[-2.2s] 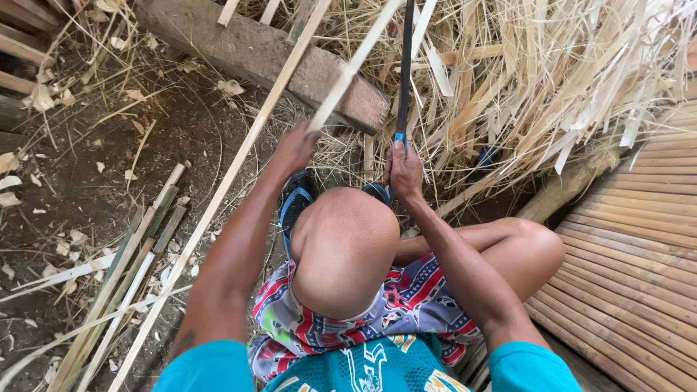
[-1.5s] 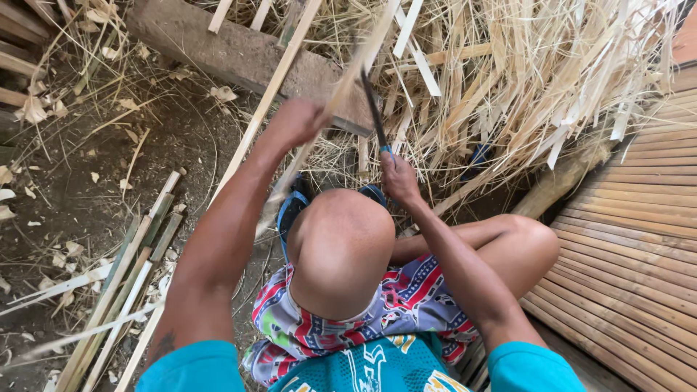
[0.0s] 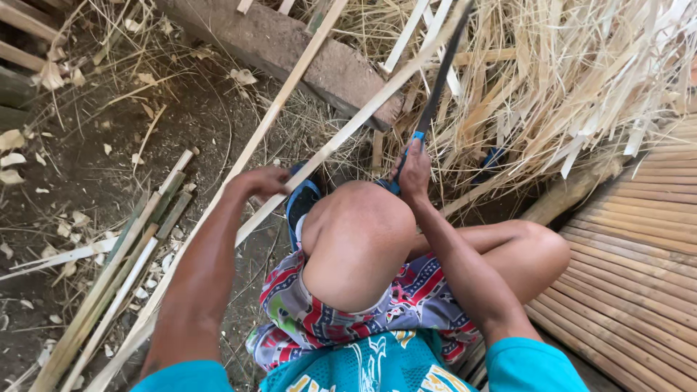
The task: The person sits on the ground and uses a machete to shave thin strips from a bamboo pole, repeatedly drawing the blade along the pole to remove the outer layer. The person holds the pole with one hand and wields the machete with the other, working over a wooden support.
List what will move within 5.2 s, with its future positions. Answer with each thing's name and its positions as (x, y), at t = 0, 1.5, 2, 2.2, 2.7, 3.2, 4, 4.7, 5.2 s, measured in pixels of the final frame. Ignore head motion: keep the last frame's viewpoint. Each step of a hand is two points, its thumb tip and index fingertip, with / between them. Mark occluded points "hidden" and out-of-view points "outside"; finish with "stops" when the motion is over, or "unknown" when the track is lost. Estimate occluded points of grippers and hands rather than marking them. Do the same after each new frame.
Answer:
machete with blue handle: (439, 87) (381, 99) (404, 104) (495, 95) (364, 96) (406, 72) (398, 86) (385, 84) (399, 81)
thin pale bamboo strip: (365, 112) (389, 68) (487, 38) (541, 21) stops
long tan bamboo slat: (248, 150) (248, 150) (248, 150) (248, 150) (264, 131) (312, 116) outside (293, 113) (250, 116)
left hand: (291, 194)/(291, 181) (337, 136)/(334, 136) (429, 26)/outside (398, 89)/(403, 61) (242, 174)/(232, 158) (327, 51)/(307, 21) (360, 21)/outside (278, 148)/(269, 155) (300, 94)/(274, 60)
right hand: (418, 139)/(404, 150) (399, 151)/(400, 157) (398, 137)/(398, 142) (455, 112)/(450, 121) (361, 133)/(365, 142) (388, 123)/(390, 130) (387, 126)/(388, 132) (375, 131)/(380, 136) (384, 133)/(386, 138)

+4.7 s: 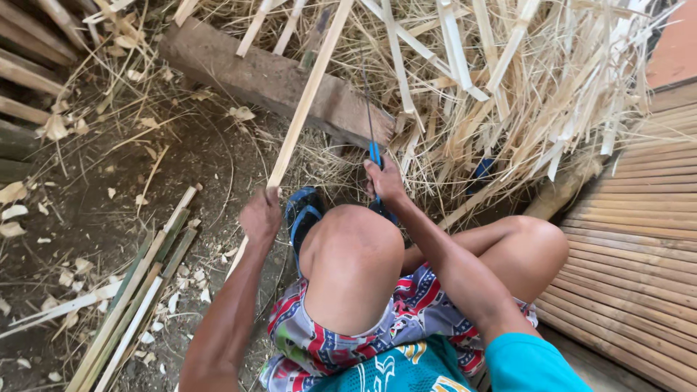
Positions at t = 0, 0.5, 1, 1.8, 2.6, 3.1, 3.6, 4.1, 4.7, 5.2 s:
machete with blue handle: (369, 118) (382, 114) (351, 114) (325, 124) (321, 115) (328, 105) (296, 167) (336, 122) (320, 125) (337, 104)
long tan bamboo slat: (285, 156) (245, 163) (262, 160) (278, 148) (281, 150) (285, 152) (285, 153) (282, 159) (293, 157) (293, 156)
left hand: (274, 187)/(266, 194) (291, 136)/(264, 107) (283, 154)/(274, 138) (261, 200)/(264, 203) (251, 221)/(251, 227) (249, 234)/(245, 240) (256, 224)/(250, 231) (236, 248)/(227, 258) (265, 224)/(260, 225) (266, 229)/(263, 234)
right hand: (365, 162)/(370, 166) (374, 163)/(376, 167) (357, 169)/(361, 169) (363, 172)/(374, 163) (353, 149)/(368, 150) (360, 141)/(383, 134) (343, 188)/(359, 180) (381, 153)/(396, 154) (355, 165)/(372, 162) (375, 141)/(386, 142)

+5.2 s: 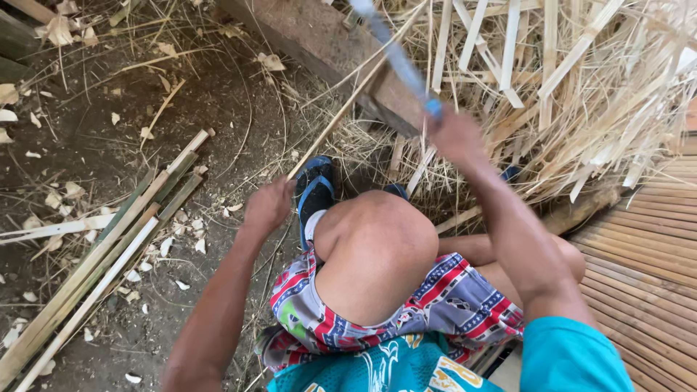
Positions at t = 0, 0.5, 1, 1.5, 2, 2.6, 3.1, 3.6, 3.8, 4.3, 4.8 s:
machete with blue handle: (401, 63) (334, 127) (393, 66) (458, 44) (337, 120) (468, 38) (371, 83) (380, 83) (319, 154) (465, 56) (371, 78)
long tan bamboo slat: (343, 111) (343, 105) (359, 87) (335, 125) (337, 113) (303, 141) (314, 131) (315, 135) (322, 123) (307, 138) (306, 142)
left hand: (293, 182)/(288, 186) (294, 181)/(292, 183) (335, 140)/(326, 135) (284, 202)/(269, 188) (294, 180)/(294, 183) (248, 221)/(247, 210) (282, 189)/(273, 187) (286, 177)/(278, 175) (287, 171)/(286, 177) (265, 194)/(264, 183) (274, 186)/(274, 179)
right hand: (432, 115)/(439, 118) (380, 163)/(396, 148) (416, 112)/(430, 114) (471, 86)/(483, 101) (392, 148)/(407, 154) (467, 92)/(484, 97) (402, 135)/(415, 135) (415, 129)/(430, 130) (377, 175)/(395, 156) (466, 102)/(466, 120) (400, 140)/(414, 145)

